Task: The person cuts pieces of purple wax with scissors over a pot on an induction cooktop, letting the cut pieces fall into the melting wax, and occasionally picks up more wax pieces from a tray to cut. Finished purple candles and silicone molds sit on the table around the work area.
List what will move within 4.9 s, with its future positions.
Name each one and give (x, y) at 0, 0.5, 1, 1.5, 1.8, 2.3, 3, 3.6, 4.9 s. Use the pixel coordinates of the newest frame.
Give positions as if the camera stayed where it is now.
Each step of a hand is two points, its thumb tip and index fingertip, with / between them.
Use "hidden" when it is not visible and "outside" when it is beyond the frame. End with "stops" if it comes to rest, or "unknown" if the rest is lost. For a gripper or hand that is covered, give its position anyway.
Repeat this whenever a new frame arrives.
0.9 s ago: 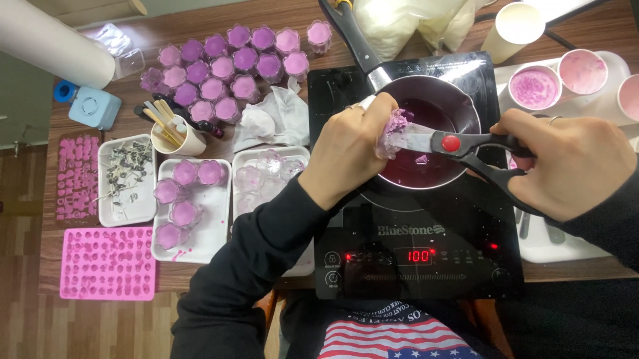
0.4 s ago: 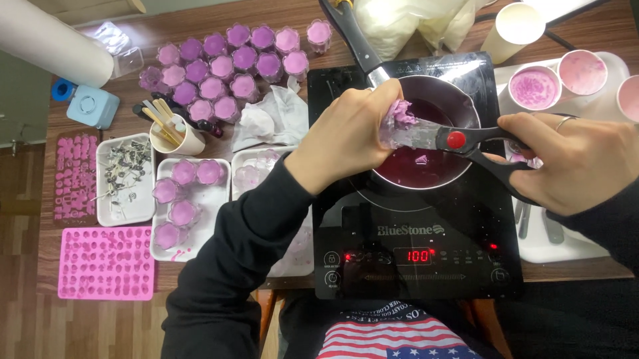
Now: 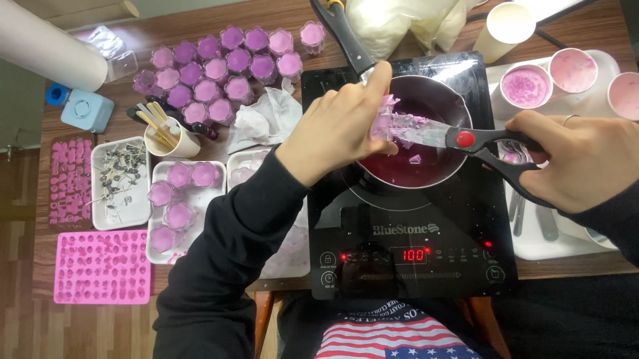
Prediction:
black-handled scissors with red pivot: (478, 143) (471, 145) (464, 141) (485, 142) (497, 144) (471, 133) (470, 150) (469, 154) (478, 146)
clear plastic candle cup with crumbled purple wax: (383, 121) (391, 125) (400, 128) (401, 120) (384, 112) (400, 112) (407, 129) (406, 129) (384, 122)
left hand: (391, 147)/(382, 73) (371, 134)/(393, 101) (400, 109)/(392, 108) (406, 92)/(390, 90) (356, 107)/(382, 57) (375, 113)/(389, 87) (412, 116)/(399, 114) (402, 109)/(393, 112) (360, 110)/(370, 101)
right hand: (524, 165)/(519, 132) (506, 171)/(513, 140) (500, 154)/(514, 127) (519, 155)/(535, 133) (528, 169)/(546, 140) (513, 161)/(523, 141) (518, 184)/(506, 144) (517, 190)/(507, 145) (517, 171)/(518, 125)

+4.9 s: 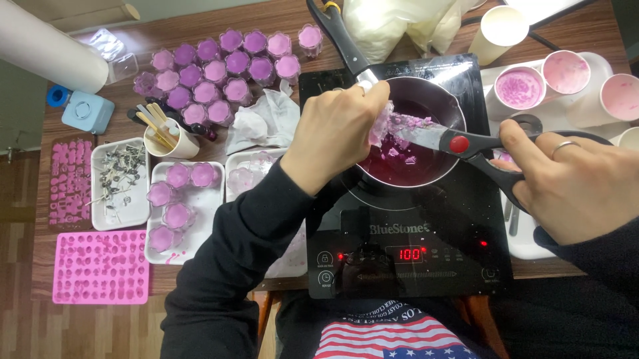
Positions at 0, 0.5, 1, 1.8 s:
black-handled scissors with red pivot: (473, 148) (474, 145) (471, 143) (461, 128)
clear plastic candle cup with crumbled purple wax: (380, 124) (382, 125) (375, 125) (390, 115)
left hand: (357, 112)/(366, 104) (359, 119)/(370, 107) (358, 126)/(371, 108) (366, 106)/(376, 95)
right hand: (512, 173)/(513, 127) (516, 166)/(514, 121) (518, 159)/(511, 116) (493, 148)/(493, 108)

